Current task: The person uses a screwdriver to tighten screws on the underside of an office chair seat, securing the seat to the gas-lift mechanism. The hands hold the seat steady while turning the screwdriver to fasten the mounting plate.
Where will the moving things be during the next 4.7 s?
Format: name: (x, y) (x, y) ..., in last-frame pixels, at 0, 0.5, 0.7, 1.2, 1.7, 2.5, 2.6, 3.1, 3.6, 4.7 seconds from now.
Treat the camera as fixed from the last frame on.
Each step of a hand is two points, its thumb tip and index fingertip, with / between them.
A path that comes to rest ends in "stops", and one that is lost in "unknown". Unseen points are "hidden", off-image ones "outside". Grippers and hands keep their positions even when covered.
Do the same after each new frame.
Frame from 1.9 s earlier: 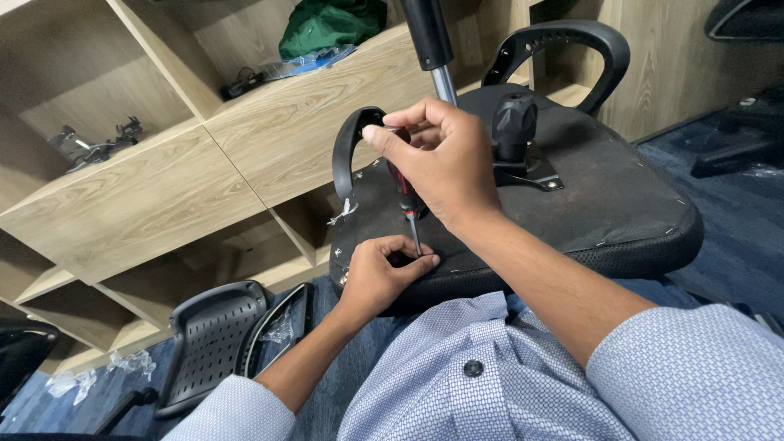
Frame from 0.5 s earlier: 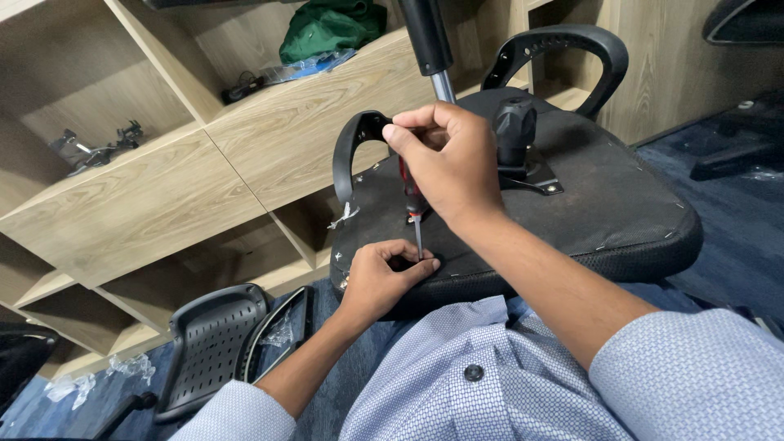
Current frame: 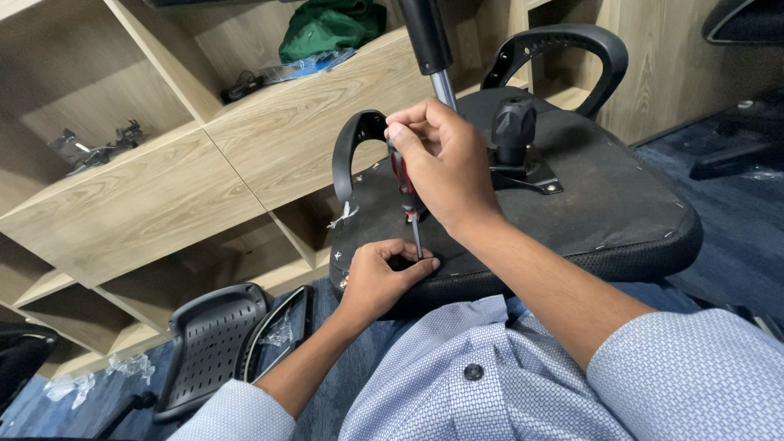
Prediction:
right hand: (391, 127)/(388, 127) (393, 129)/(400, 122) (396, 130)/(405, 122) (405, 127)/(412, 121) (397, 134)/(401, 121) (396, 133)/(401, 120) (397, 131)/(402, 119) (399, 133)/(405, 120) (401, 132)/(408, 119) (387, 131)/(392, 127)

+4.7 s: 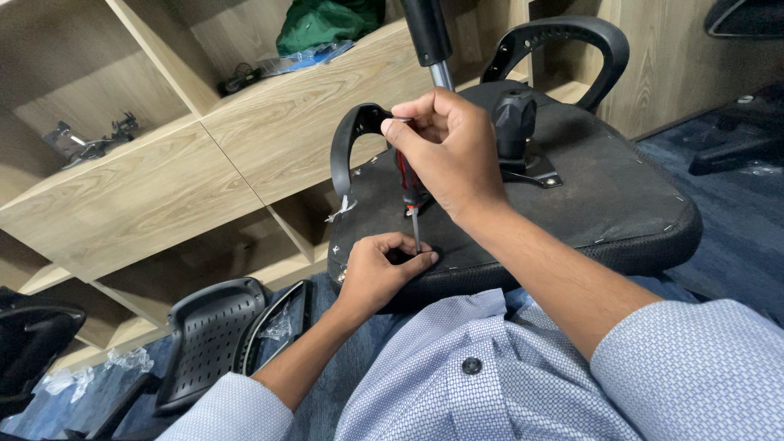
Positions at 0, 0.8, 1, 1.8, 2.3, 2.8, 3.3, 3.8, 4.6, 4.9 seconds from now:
right hand: (387, 123)/(392, 119) (386, 123)/(393, 115) (395, 124)/(398, 105) (400, 120)/(398, 114) (401, 116)/(397, 109) (398, 117)/(394, 109) (399, 113)/(394, 109) (396, 118)/(391, 107) (387, 128)/(391, 118) (389, 128)/(399, 123)

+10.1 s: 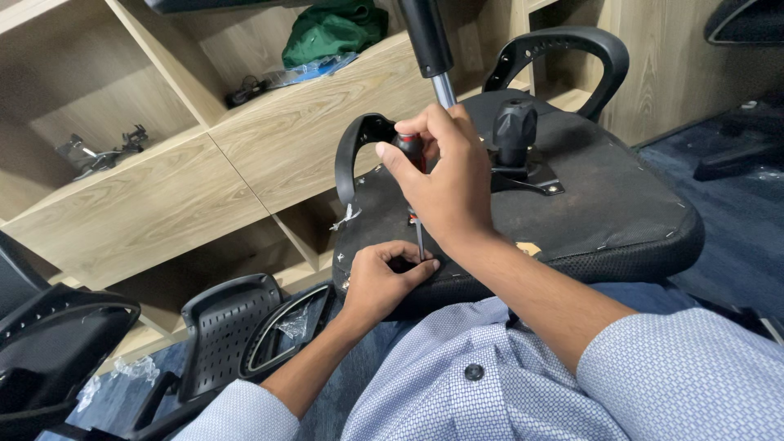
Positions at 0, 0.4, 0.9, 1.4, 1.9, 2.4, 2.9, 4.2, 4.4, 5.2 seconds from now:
right hand: (384, 147)/(405, 135) (383, 147)/(404, 130) (390, 140)/(394, 120) (391, 151)/(393, 134) (380, 161)/(390, 142) (373, 158)/(390, 141) (397, 146)/(394, 134) (386, 147)/(397, 133) (387, 143)/(392, 133) (386, 143)/(398, 126)

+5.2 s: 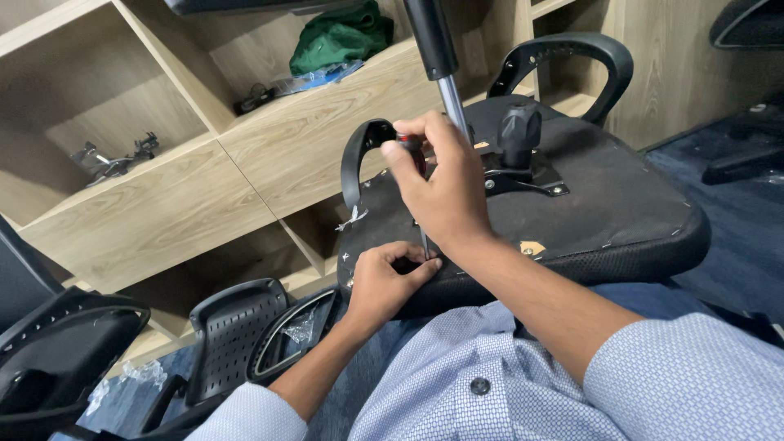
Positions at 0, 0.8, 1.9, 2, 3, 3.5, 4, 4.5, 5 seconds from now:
right hand: (388, 145)/(399, 128) (394, 142)/(409, 117) (401, 143)/(414, 128) (402, 135)/(414, 123) (410, 128)/(411, 120) (404, 140)/(404, 129) (397, 150)/(398, 144) (399, 150)/(406, 143) (393, 151)/(405, 140)

